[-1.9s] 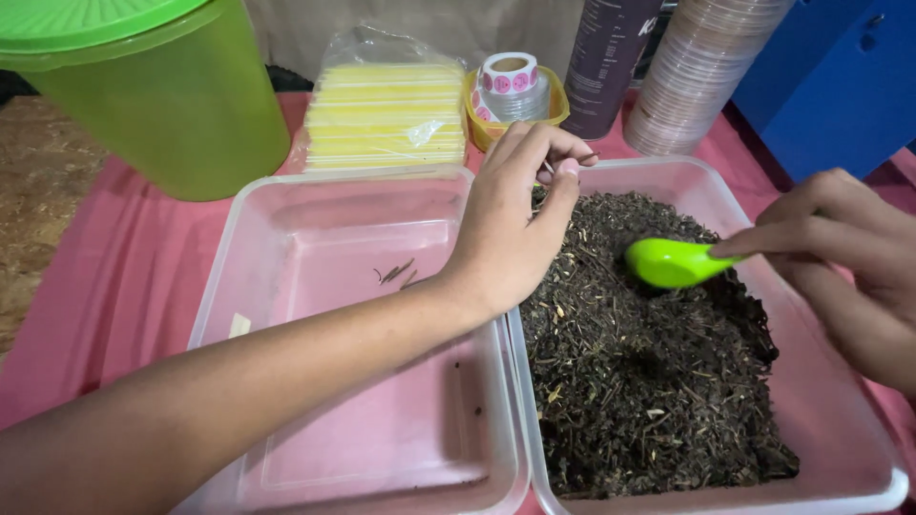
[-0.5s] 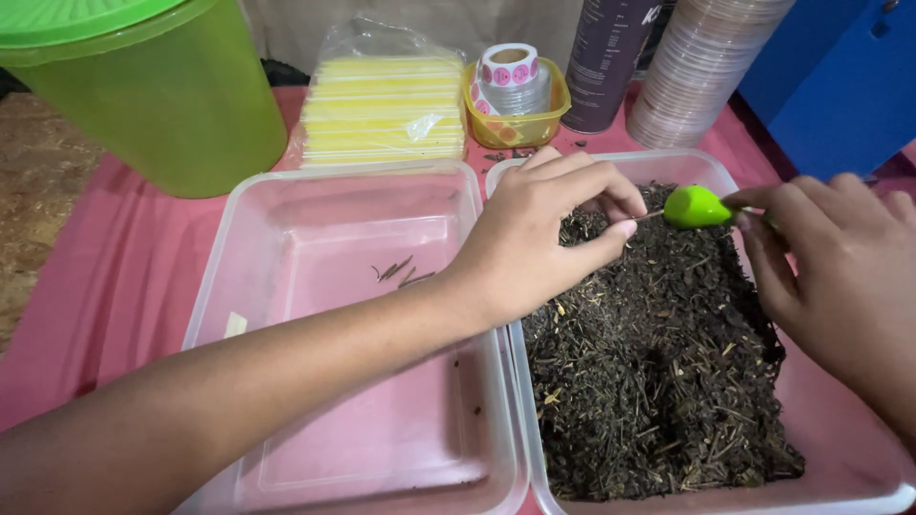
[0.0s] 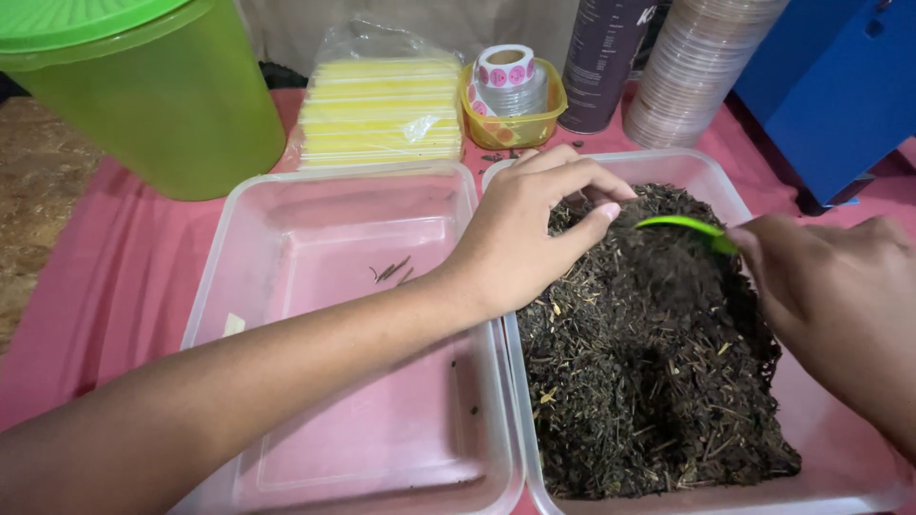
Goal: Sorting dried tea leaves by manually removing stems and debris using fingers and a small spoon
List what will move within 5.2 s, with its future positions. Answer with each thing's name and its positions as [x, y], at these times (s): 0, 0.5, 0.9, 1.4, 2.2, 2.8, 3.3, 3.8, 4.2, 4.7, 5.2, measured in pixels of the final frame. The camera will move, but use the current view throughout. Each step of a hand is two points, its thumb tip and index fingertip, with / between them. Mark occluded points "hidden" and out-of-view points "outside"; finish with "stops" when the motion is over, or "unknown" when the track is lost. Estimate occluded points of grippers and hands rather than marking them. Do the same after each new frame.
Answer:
green plastic spoon: [708, 233] [697, 230] [674, 234] [698, 240] stops
left hand: [613, 210]/[630, 200] [613, 216]/[630, 206] [623, 221]/[630, 206] [623, 219]/[623, 200] [627, 223]/[622, 221] [630, 221]/[626, 213] [636, 224]/[624, 225] [628, 222]/[628, 218] [629, 224]/[626, 221] [626, 221]/[620, 223] [631, 220]/[629, 220]
right hand: [735, 242]/[754, 260] [724, 237]/[731, 239] [678, 229]/[689, 196] [658, 226]/[661, 225] [659, 239]/[664, 229] [668, 232]/[671, 225] [659, 243]/[667, 227] [661, 241]/[658, 230] [662, 239]/[667, 228] stops

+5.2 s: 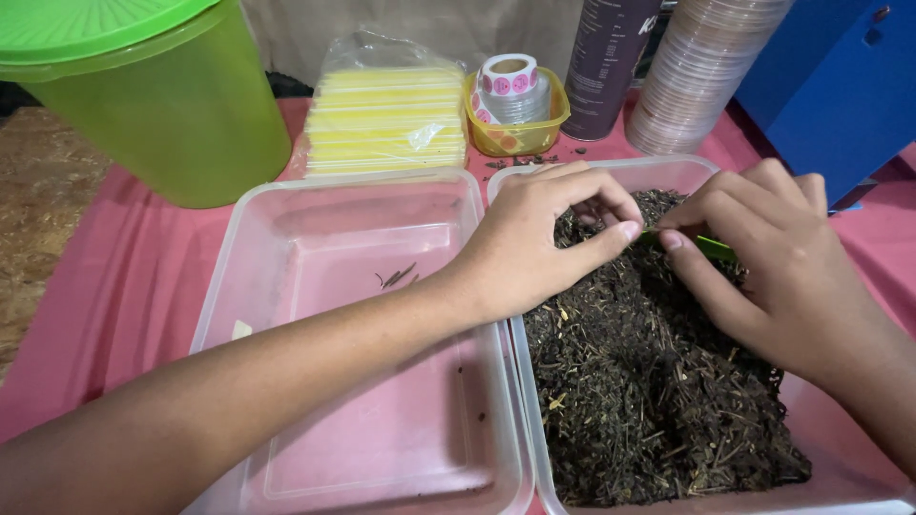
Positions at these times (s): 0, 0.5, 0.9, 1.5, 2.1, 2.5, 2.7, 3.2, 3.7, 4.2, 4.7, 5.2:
thin pale tea stem: [651, 230] [650, 229] [649, 238] [650, 243] [649, 240] [650, 241] [646, 240] [645, 245] [645, 248] [639, 257] stops
left hand: [636, 228]/[634, 227] [639, 234]/[627, 235] [638, 238]/[625, 242] [630, 243]/[625, 242] [642, 249]/[629, 234] [640, 244]/[624, 243] [637, 245]/[627, 243] [640, 243]/[624, 246] [635, 259]/[629, 252] stops
right hand: [669, 244]/[674, 238] [664, 242]/[677, 237] [663, 250]/[675, 247] [656, 262]/[658, 246] [661, 252]/[667, 248] [658, 256]/[666, 246] [656, 256]/[647, 232] [656, 258]/[663, 247] [661, 257]/[672, 250] [650, 272]/[660, 260] [653, 265]/[666, 256] [650, 273]/[666, 260]

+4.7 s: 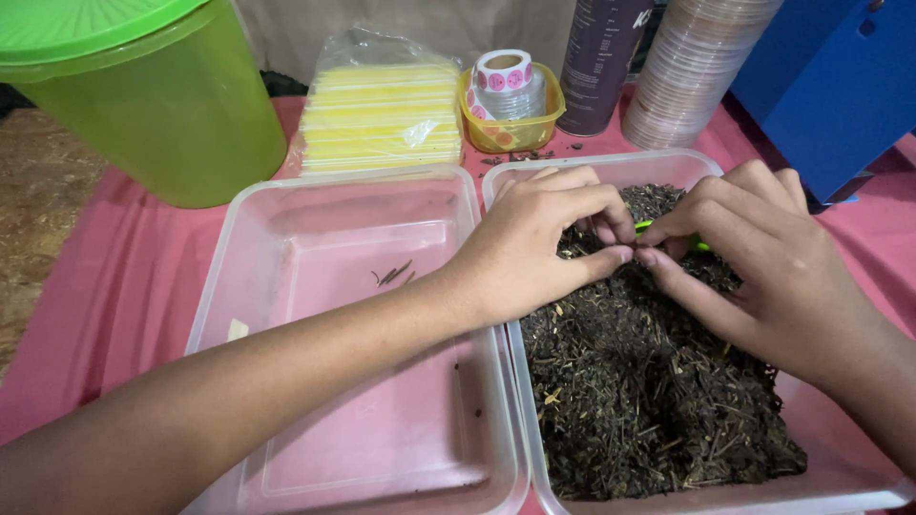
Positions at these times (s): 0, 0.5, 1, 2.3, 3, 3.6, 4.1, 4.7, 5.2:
green plastic spoon: [697, 245] [697, 245] [697, 245] [697, 245] [697, 245] [697, 245] [697, 245] [722, 248] [698, 246]
left hand: [630, 255]/[620, 242] [628, 254]/[623, 243] [630, 260]/[618, 248] [611, 224]/[612, 219] [451, 167]/[448, 182] [391, 291]/[370, 285] [392, 272]/[373, 269] [665, 242]/[657, 240] [615, 210]/[624, 221]
right hand: [645, 258]/[658, 248] [642, 266]/[658, 252] [643, 266]/[656, 253] [658, 242]/[671, 229] [437, 306]/[423, 292] [444, 263]/[433, 256] [558, 164]/[564, 164] [734, 245]/[739, 238] [729, 256]/[720, 246]

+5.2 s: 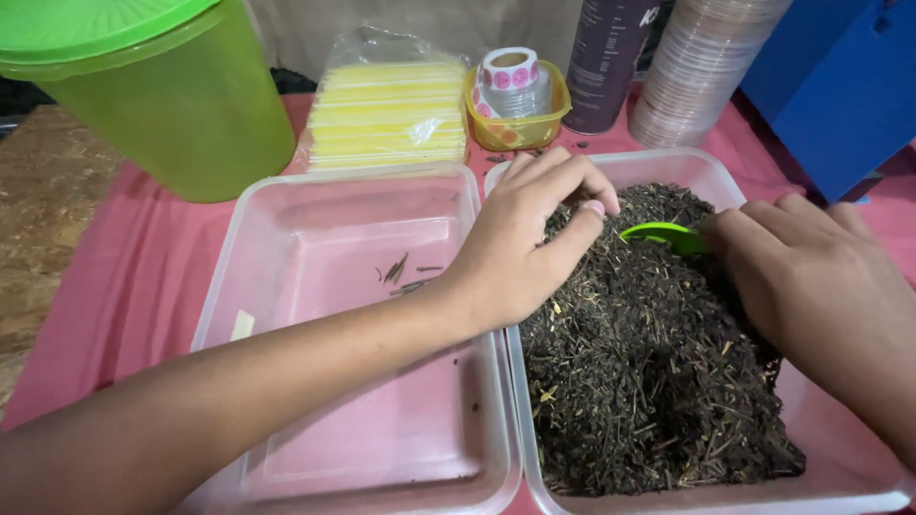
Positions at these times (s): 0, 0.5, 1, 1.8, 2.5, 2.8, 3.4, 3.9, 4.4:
green plastic spoon: [690, 242] [688, 264] [694, 259] [695, 234] [698, 238] [697, 238] [680, 295] [695, 255] [683, 287]
left hand: [601, 205]/[610, 216] [606, 235]/[611, 225] [612, 285]/[599, 270] [617, 275]/[600, 265] [619, 244]/[615, 239] [623, 235]/[612, 233] [589, 176]/[585, 214] [604, 190]/[586, 204] [633, 253]/[618, 243]
right hand: [722, 253]/[714, 242] [696, 273]/[694, 259] [706, 264]/[704, 253] [716, 250]/[712, 231] [737, 250]/[725, 226] [741, 246]/[720, 227] [708, 298]/[677, 271] [719, 254]/[706, 226] [682, 304]/[684, 230]

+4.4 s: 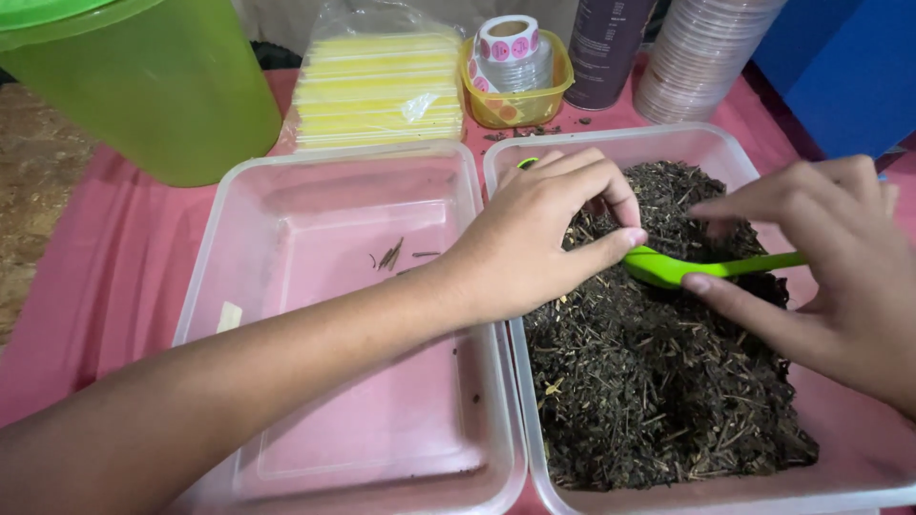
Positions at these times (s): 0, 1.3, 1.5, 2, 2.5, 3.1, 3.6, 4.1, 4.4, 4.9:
left hand: [641, 236]/[624, 226] [647, 264]/[632, 259] [645, 258]/[632, 259] [649, 253]/[633, 255] [645, 260]/[633, 261] [648, 257]/[639, 250] [648, 249]/[638, 247] [649, 249]/[641, 252] [646, 238]/[638, 251] [650, 247]/[640, 254]
right hand: [690, 290]/[694, 211] [710, 252]/[709, 245] [703, 266]/[700, 241] [707, 265]/[705, 253] [706, 266]/[697, 251] [710, 265]/[704, 259] [710, 267]/[698, 248] [702, 274]/[705, 253] [702, 277]/[705, 257] [707, 271]/[705, 259]

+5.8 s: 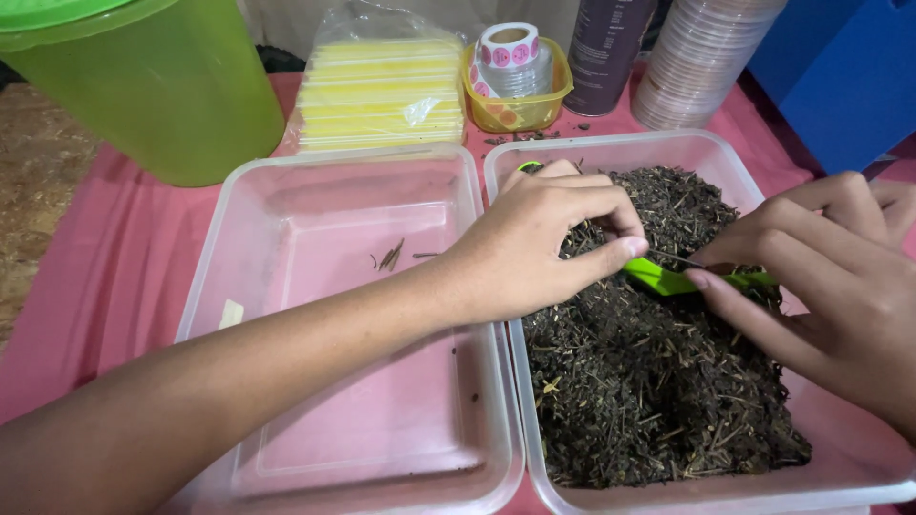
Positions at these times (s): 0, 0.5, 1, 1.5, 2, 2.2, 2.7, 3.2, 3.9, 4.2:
left hand: [645, 246]/[637, 251] [644, 251]/[638, 250] [636, 258]/[653, 255] [632, 243]/[644, 238] [633, 249]/[647, 245] [632, 248]/[643, 240] [618, 233]/[664, 226] [645, 246]/[665, 241] [646, 247]/[668, 240] [636, 252]/[640, 245]
right hand: [695, 285]/[697, 262] [699, 279]/[694, 261] [696, 285]/[694, 237] [708, 276]/[705, 225] [703, 270]/[701, 230] [706, 273]/[702, 234] [703, 273]/[697, 231] [705, 275]/[699, 233] [703, 277]/[698, 241] [699, 275]/[694, 239]

